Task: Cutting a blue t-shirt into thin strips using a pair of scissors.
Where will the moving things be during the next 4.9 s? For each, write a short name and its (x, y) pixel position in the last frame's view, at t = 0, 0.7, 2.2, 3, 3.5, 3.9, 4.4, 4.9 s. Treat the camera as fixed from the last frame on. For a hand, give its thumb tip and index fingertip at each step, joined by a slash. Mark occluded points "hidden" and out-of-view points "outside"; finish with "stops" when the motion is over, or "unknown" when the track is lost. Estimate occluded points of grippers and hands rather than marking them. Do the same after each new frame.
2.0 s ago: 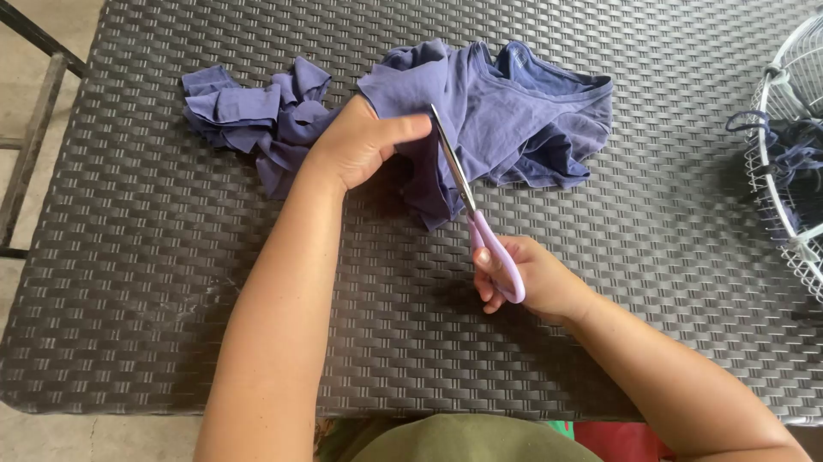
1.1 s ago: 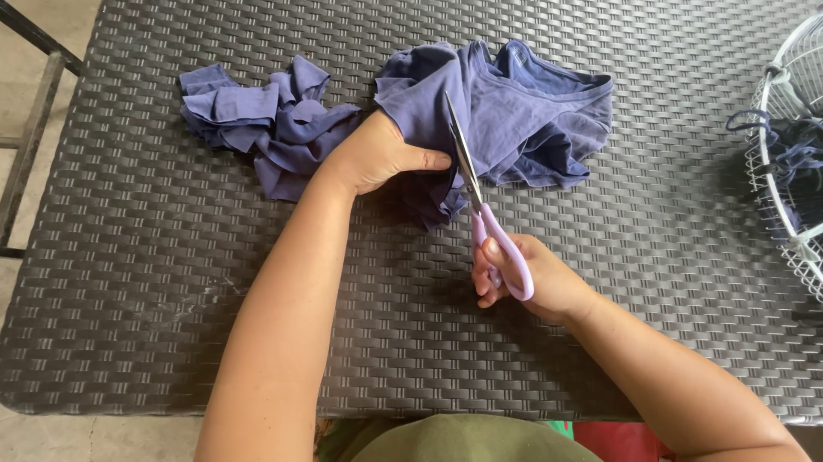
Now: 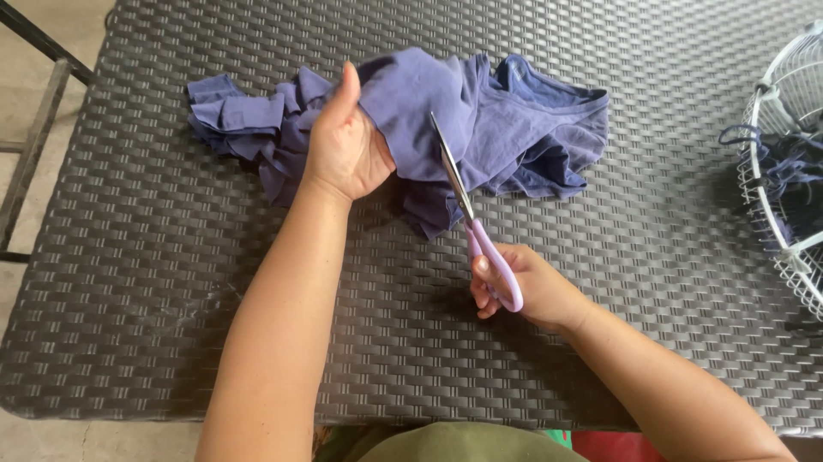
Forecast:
left hand: (352, 58)/(422, 71) (415, 154)/(436, 114) (433, 150)/(446, 102) (393, 77)/(394, 121) (389, 81)/(422, 82) (403, 82)/(444, 88) (412, 88)/(459, 98) (414, 90)/(459, 98)

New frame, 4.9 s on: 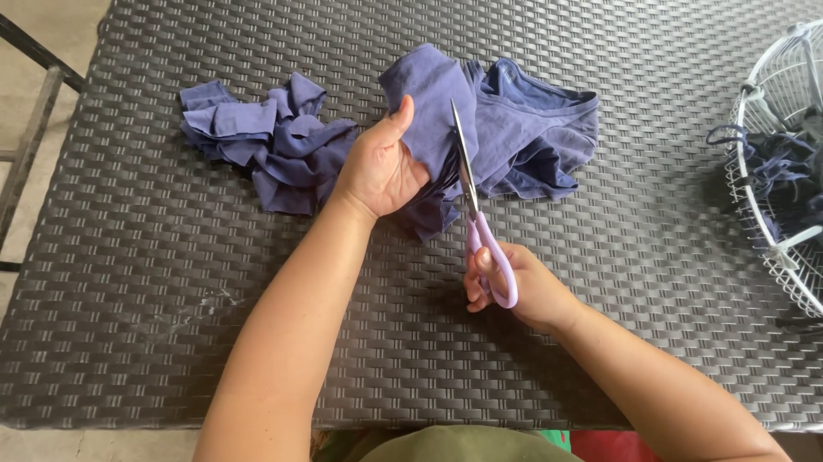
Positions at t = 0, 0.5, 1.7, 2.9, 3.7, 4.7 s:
scissors with lilac handles: (475, 213) (478, 209) (486, 202) (512, 176) (546, 174) (602, 147)
blue t-shirt: (494, 131) (496, 130) (503, 135) (505, 126) (489, 136) (506, 164)
blue fabric strip: hidden hidden (448, 153) (468, 173) (362, 112) (250, 129)
left hand: (405, 95)/(449, 103) (411, 101)/(453, 105) (432, 123)/(477, 136) (464, 168)/(496, 152) (326, 93)/(334, 54) (435, 97)/(411, 83)
right hand: (480, 250)/(472, 275) (484, 246)/(476, 271) (487, 244)/(477, 266) (530, 219)/(489, 223) (523, 205)/(501, 212) (544, 187)/(555, 185)

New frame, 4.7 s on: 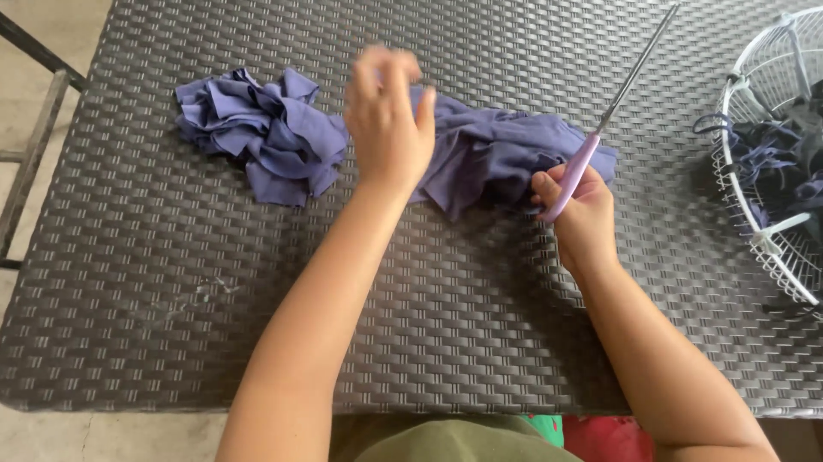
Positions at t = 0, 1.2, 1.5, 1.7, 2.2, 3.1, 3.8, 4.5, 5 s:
scissors with lilac handles: (595, 136) (587, 124) (553, 134) (547, 162) (591, 148) (567, 136) (442, 190) (450, 174) (516, 143)
blue t-shirt: (502, 154) (507, 123) (505, 137) (515, 126) (517, 131) (462, 120) (462, 114) (457, 114) (452, 124)
left hand: (432, 84)/(409, 69) (459, 149)/(445, 139) (450, 196)/(448, 149) (482, 200)/(480, 139) (457, 178)/(460, 184) (398, 92)/(367, 78) (423, 220)/(440, 202) (420, 222)/(427, 219) (402, 111)/(448, 123)
right hand: (539, 176)/(549, 175) (535, 180)/(549, 161) (533, 189)/(547, 186) (500, 214)/(520, 183) (543, 218)/(545, 200) (535, 183)/(545, 164) (451, 219)/(456, 203) (449, 215)/(459, 202) (489, 197)/(494, 184)

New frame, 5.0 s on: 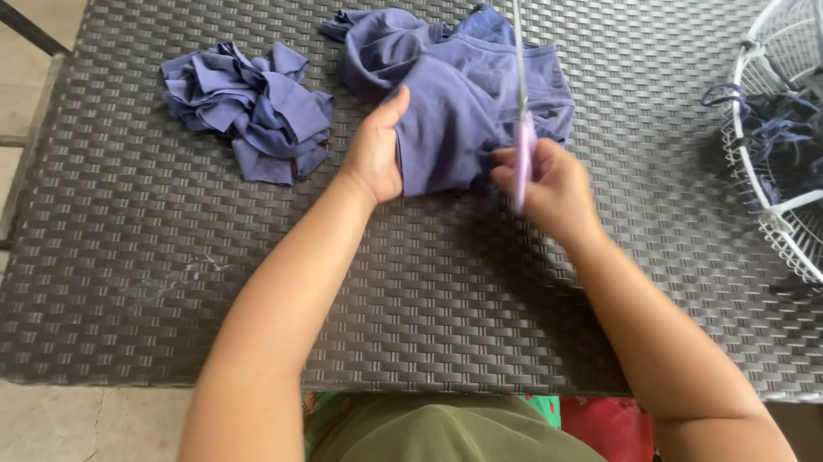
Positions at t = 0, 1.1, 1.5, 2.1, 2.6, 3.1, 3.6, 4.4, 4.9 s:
scissors with lilac handles: (525, 115) (486, 130) (478, 161) (463, 179) (464, 181) (468, 185) (466, 186) (474, 182) (458, 197)
blue t-shirt: (457, 96) (448, 64) (451, 77) (444, 69) stops
left hand: (403, 82)/(452, 95) (370, 36)/(425, 42) (356, 38)/(410, 44) (336, 22)/(394, 16) (341, 21)/(402, 13) (352, 26)/(412, 17) (352, 26)/(414, 15) (351, 23)/(430, 14) (352, 22)/(418, 21)
right hand: (495, 174)/(501, 160) (490, 182)/(467, 191) (503, 198)/(475, 225) (490, 216)/(461, 243) (479, 222)/(458, 244) (483, 228)/(464, 247) (478, 224)/(463, 249) (481, 220)/(472, 244) (486, 235)/(469, 264)

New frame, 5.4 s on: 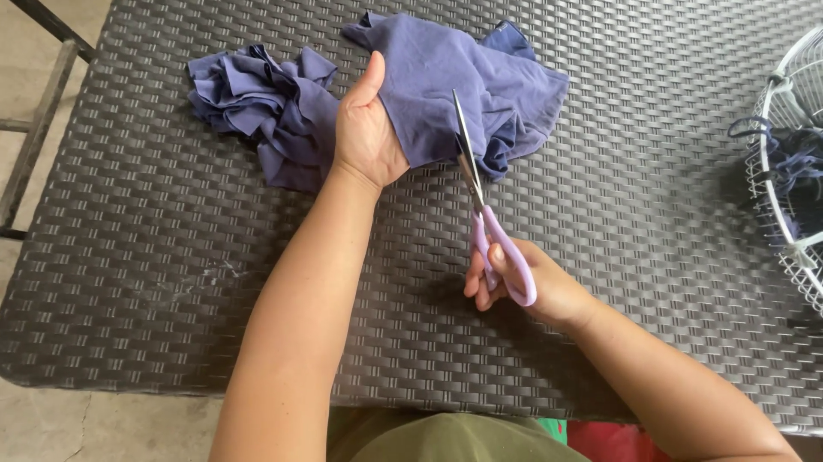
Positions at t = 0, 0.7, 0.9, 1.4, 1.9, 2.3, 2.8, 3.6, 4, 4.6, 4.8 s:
scissors with lilac handles: (480, 208) (488, 200) (490, 203) (487, 198) (489, 199) (492, 201) (494, 188) (508, 199) (470, 234) (478, 212) (480, 210)
blue t-shirt: (460, 92) (462, 89) (460, 91) (462, 89) (468, 89) (465, 90) (472, 96) (479, 93) (456, 116) (460, 104) (462, 107)
left hand: (378, 49)/(445, 49) (416, 122)/(434, 54) (416, 125)/(433, 51) (423, 130)/(445, 67) (429, 136)/(451, 69) (417, 127)/(434, 50) (434, 144)/(456, 65) (412, 114)/(432, 54) (405, 85)/(425, 65) (393, 70)/(442, 51) (399, 70)/(450, 49)
right hand: (495, 249)/(474, 272) (506, 238)/(481, 262) (507, 239)/(482, 261) (497, 237)/(486, 264) (498, 236)/(485, 261) (511, 230)/(487, 253) (507, 225)/(489, 250) (513, 242)/(510, 263) (481, 274)/(481, 290) (489, 251)/(478, 277) (491, 247)/(479, 273)

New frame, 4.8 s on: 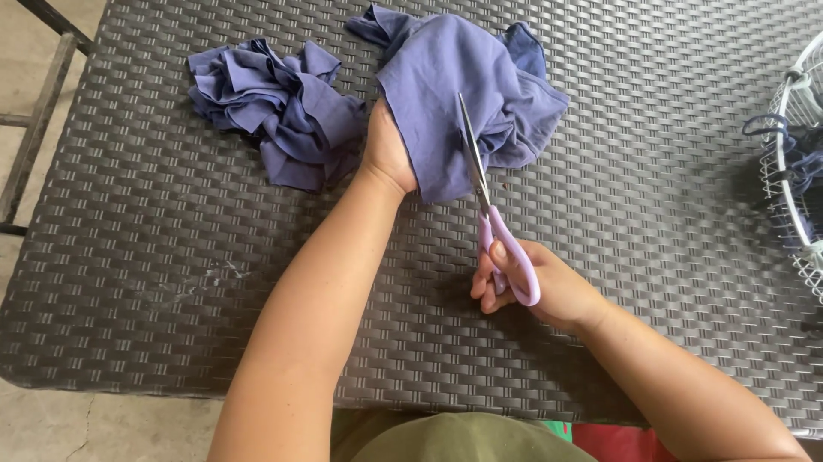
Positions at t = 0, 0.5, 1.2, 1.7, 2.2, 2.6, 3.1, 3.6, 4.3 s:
scissors with lilac handles: (486, 208) (486, 205) (493, 194) (489, 203) (495, 200) (495, 199) (643, 135) (605, 140) (596, 164)
blue t-shirt: (468, 103) (473, 108) (482, 112) (479, 110) (481, 107) (481, 107) (492, 112) stops
left hand: (404, 64)/(456, 42) (414, 78)/(467, 63) (428, 95)/(483, 89) (416, 77)/(442, 69) (438, 129)/(464, 85) (430, 130)/(464, 83) (427, 84)/(536, 100) (486, 135)/(567, 142) (543, 165)/(584, 179)
right hand: (497, 246)/(484, 272) (494, 241)/(483, 268) (498, 234)/(484, 260) (493, 242)/(489, 265) (502, 243)/(494, 263) (500, 238)/(495, 264) (562, 197)/(565, 191) (540, 193)/(550, 183) (521, 214)/(550, 181)

